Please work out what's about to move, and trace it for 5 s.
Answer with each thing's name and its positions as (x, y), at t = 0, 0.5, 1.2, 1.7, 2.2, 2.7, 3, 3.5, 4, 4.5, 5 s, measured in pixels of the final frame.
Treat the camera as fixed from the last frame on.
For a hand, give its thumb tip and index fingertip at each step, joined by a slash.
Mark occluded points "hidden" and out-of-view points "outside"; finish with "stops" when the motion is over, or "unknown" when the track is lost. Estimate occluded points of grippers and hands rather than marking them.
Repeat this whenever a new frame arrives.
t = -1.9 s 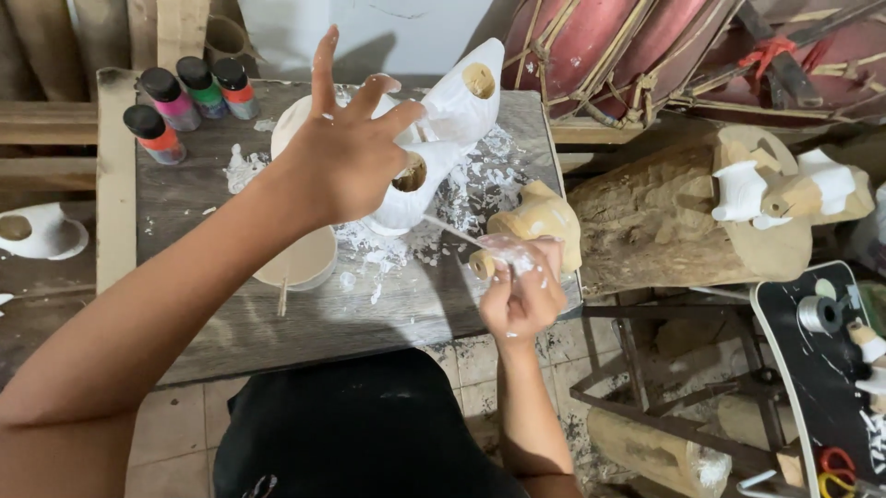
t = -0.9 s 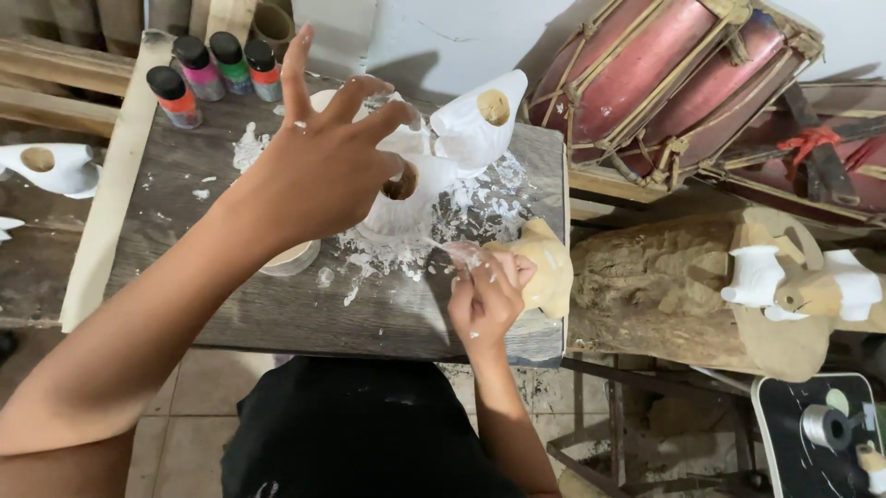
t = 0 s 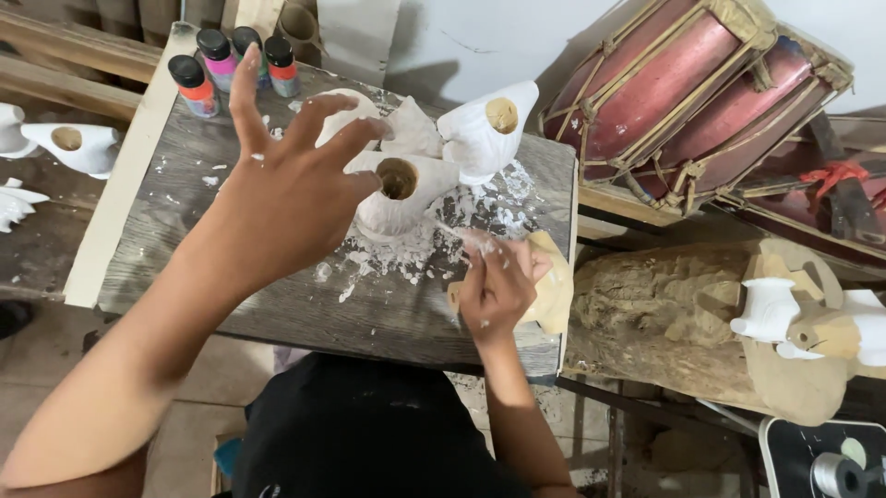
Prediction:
white-painted carved torso piece: (401, 194) (401, 194) (401, 194) (393, 194) (402, 199) (396, 193) (390, 190) (393, 191) (384, 186) (378, 188) (362, 171)
thin paint-covered brush: (454, 232) (419, 257) (352, 232) (339, 242) (335, 243) (329, 237) (334, 239) (359, 263) (390, 263) (353, 274) (329, 250)
left hand: (329, 179)/(355, 197) (311, 196)/(343, 192) (280, 188)/(314, 174) (306, 129)/(320, 153) (332, 138)/(356, 161) (316, 131)/(328, 155) (303, 131)/(323, 155) (324, 142)/(340, 170) (326, 153)/(336, 167) (316, 156)/(332, 175) (297, 153)/(267, 138)
right hand: (477, 246)/(470, 237) (448, 284)/(437, 276) (375, 285)/(368, 269) (346, 296)/(344, 289) (345, 291)/(336, 274) (345, 282)/(331, 263) (356, 288)/(336, 263) (371, 289)/(362, 278) (405, 303)/(389, 283) (380, 323)/(358, 288) (362, 285)/(361, 273)

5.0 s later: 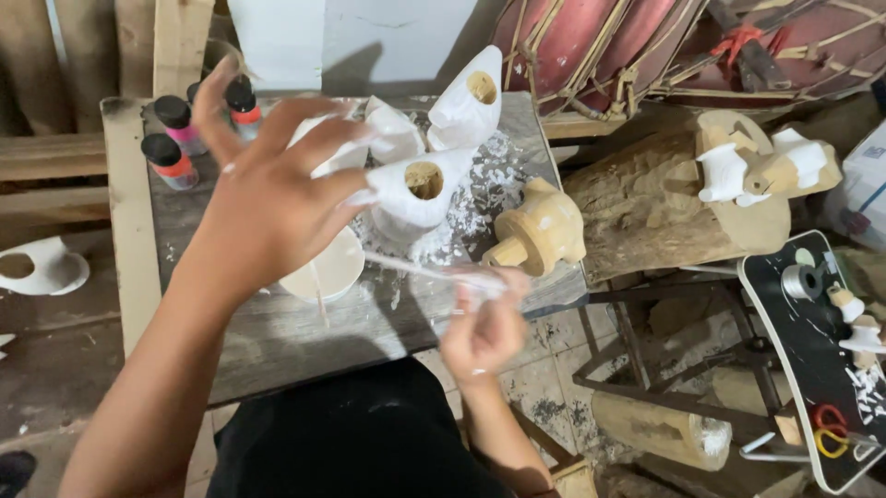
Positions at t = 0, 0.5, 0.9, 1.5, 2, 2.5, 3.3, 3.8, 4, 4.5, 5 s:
white-painted carved torso piece: (418, 191) (418, 191) (418, 191) (405, 193) (403, 194) (402, 203) (542, 148) (584, 104) (564, 99) (540, 109) (547, 106)
thin paint-covered brush: (422, 270) (368, 237) (309, 201) (315, 200) (308, 224) (297, 230) (325, 224) hidden hidden hidden hidden
left hand: (374, 198)/(348, 195) (338, 220)/(324, 228) (323, 204)/(332, 200) (342, 211)/(332, 216) (320, 221)/(335, 225) (297, 218)/(289, 221) (308, 213)/(309, 212) (456, 230)/(462, 225) (485, 226)/(502, 223) (497, 221)/(516, 218) (503, 221)/(519, 213)
right hand: (464, 287)/(458, 278) (461, 223)/(449, 207) (470, 186)/(471, 175) (450, 189)/(438, 189) (473, 186)/(434, 201) (454, 200)/(425, 206) (610, 148)/(581, 144) (638, 95)/(612, 92) (612, 87)/(589, 86) (586, 94)/(562, 102) (639, 79)/(616, 81)

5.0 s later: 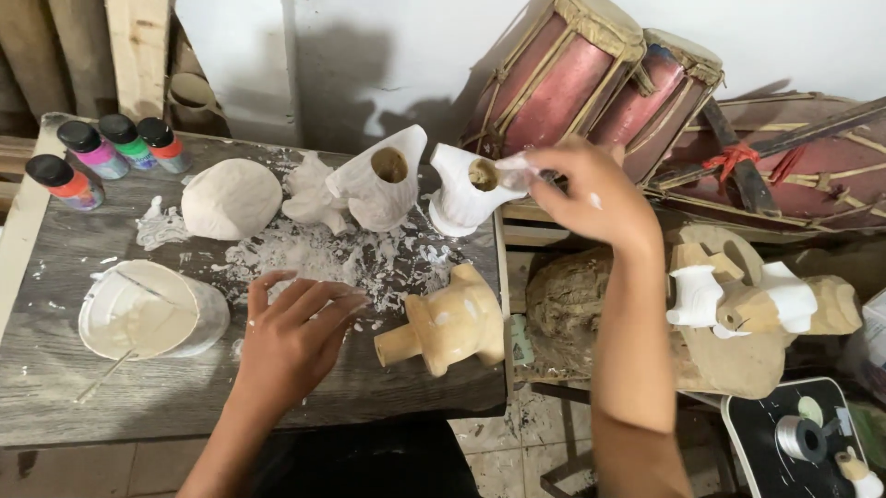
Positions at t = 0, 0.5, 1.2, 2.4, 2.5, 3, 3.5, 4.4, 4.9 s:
rounded white carved head piece: (231, 199) (231, 199) (231, 199) (231, 199) (231, 199) (227, 191) (218, 189) (196, 165) (252, 216)
left hand: (343, 308)/(362, 303) (352, 329)/(344, 336) (131, 285)/(145, 274) (92, 161)/(115, 147) (99, 163)/(131, 143) (116, 163)/(170, 167) (95, 154)/(156, 157) outside/(79, 111) (29, 231)/(164, 192)
right hand: (527, 180)/(503, 178) (418, 310)/(433, 312) (312, 309)/(327, 324) (271, 258)/(283, 237) (269, 253)/(281, 233) (249, 252)/(265, 219) (239, 258)/(263, 220) (234, 273)/(253, 202) (304, 317)/(315, 256)

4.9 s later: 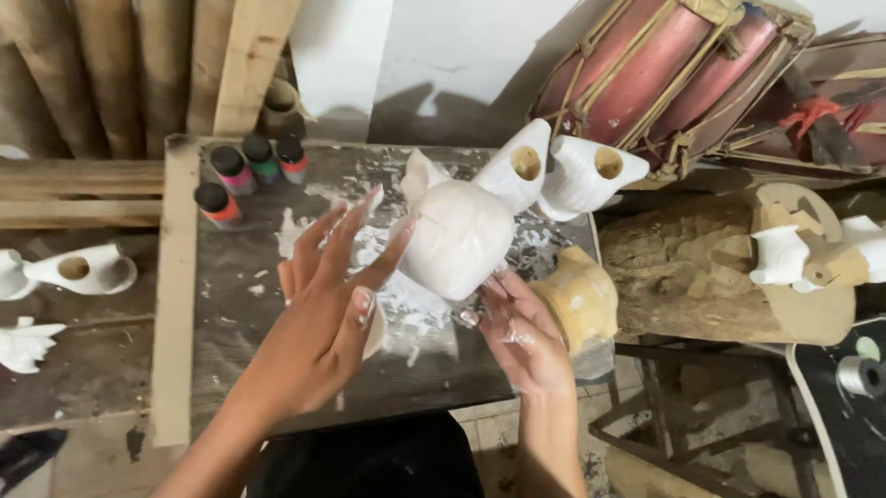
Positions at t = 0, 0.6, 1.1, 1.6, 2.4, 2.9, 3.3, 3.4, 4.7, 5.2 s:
rounded white carved head piece: (457, 239) (485, 285) (466, 256) (448, 256) (441, 265) (455, 269) (443, 273) stops
thin paint-covered brush: hidden hidden hidden hidden hidden hidden (485, 305) (476, 306) (299, 289) (313, 310)
left hand: (371, 293)/(416, 234) (473, 345)/(464, 288) (453, 314)/(442, 271) (437, 299)/(421, 263) (443, 289)/(417, 268) (471, 303)/(434, 274) (503, 304)/(492, 294) (494, 304)/(487, 299) (302, 298)/(284, 291) (270, 285)/(286, 287)
right hand: (495, 322)/(498, 267) (524, 338)/(505, 298) (511, 294)/(492, 261) (508, 299)/(491, 257) (496, 297)/(467, 266) (519, 282)/(501, 259) (543, 281)/(519, 267) (552, 279)/(529, 261) (332, 316)/(341, 306) (344, 327)/(336, 330)

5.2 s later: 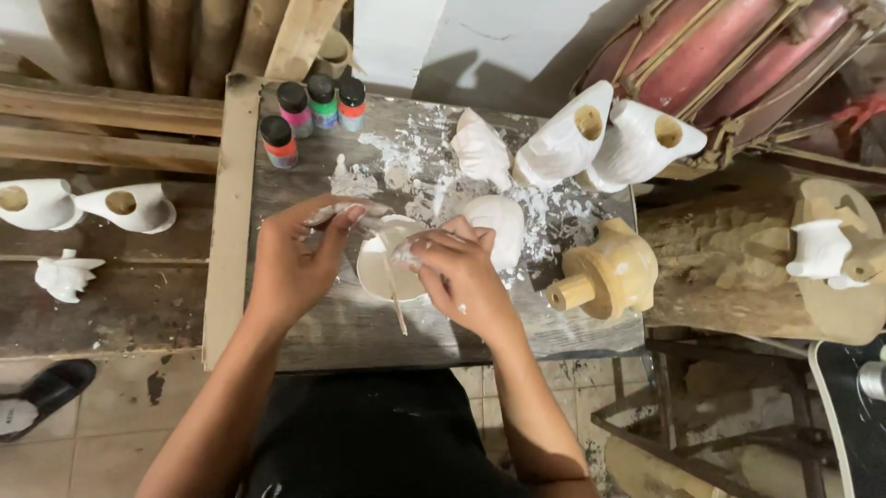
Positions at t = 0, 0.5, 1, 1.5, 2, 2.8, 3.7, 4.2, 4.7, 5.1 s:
thin paint-covered brush: (386, 243) (493, 262) (577, 225) (558, 243) (574, 226) (579, 239) (564, 232) (559, 221) (569, 219) (562, 206)
left hand: (359, 208)/(373, 213) (385, 227)/(394, 221) (449, 252)/(472, 209) (513, 285)/(508, 228) (544, 296)/(535, 235) (532, 272)/(491, 208) (529, 294)/(485, 238) (527, 305)/(480, 241) (517, 303)/(485, 241) (506, 303)/(484, 241)
right hand: (415, 262)/(406, 264) (550, 249)/(552, 240) (617, 223)/(607, 224) (601, 250)/(595, 242) (610, 230)/(602, 221) (619, 229)/(613, 226) (599, 228)/(594, 217) (605, 223)/(601, 220) (613, 221)/(604, 221) (609, 211)/(602, 202)

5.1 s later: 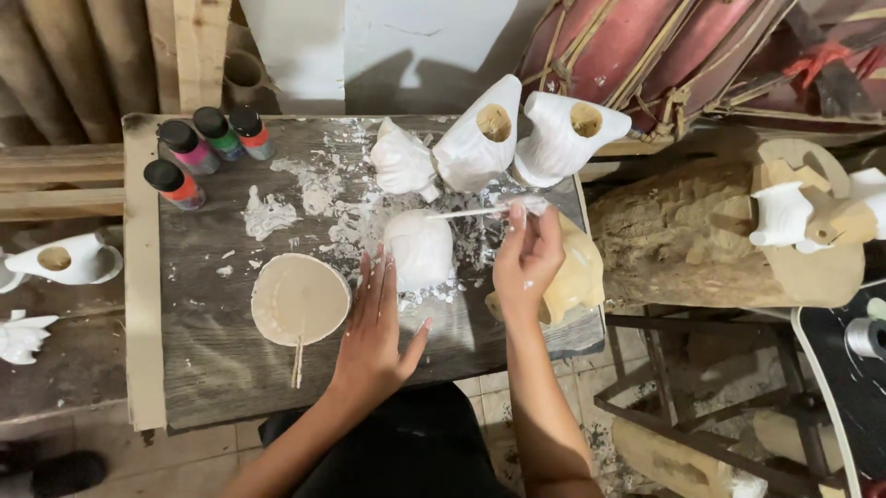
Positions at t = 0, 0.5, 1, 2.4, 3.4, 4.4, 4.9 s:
rounded white carved head piece: (419, 249) (416, 247) (417, 247) (422, 246) (426, 249) (406, 240) (405, 233)
thin paint-covered brush: (473, 213) (472, 220) (473, 217) (472, 260) (481, 234) (305, 295) (288, 296)
left hand: (430, 322)/(394, 261) (422, 324)/(394, 262) (420, 326)/(394, 264) (454, 294)/(390, 219) (473, 334)/(457, 234) (345, 203)/(390, 222) (329, 174)/(384, 208)
right hand: (522, 212)/(513, 204) (513, 214)/(506, 212) (523, 216)/(516, 219) (515, 254)/(510, 253) (514, 230)/(516, 237) (316, 303)/(306, 301) (287, 304)/(293, 309)

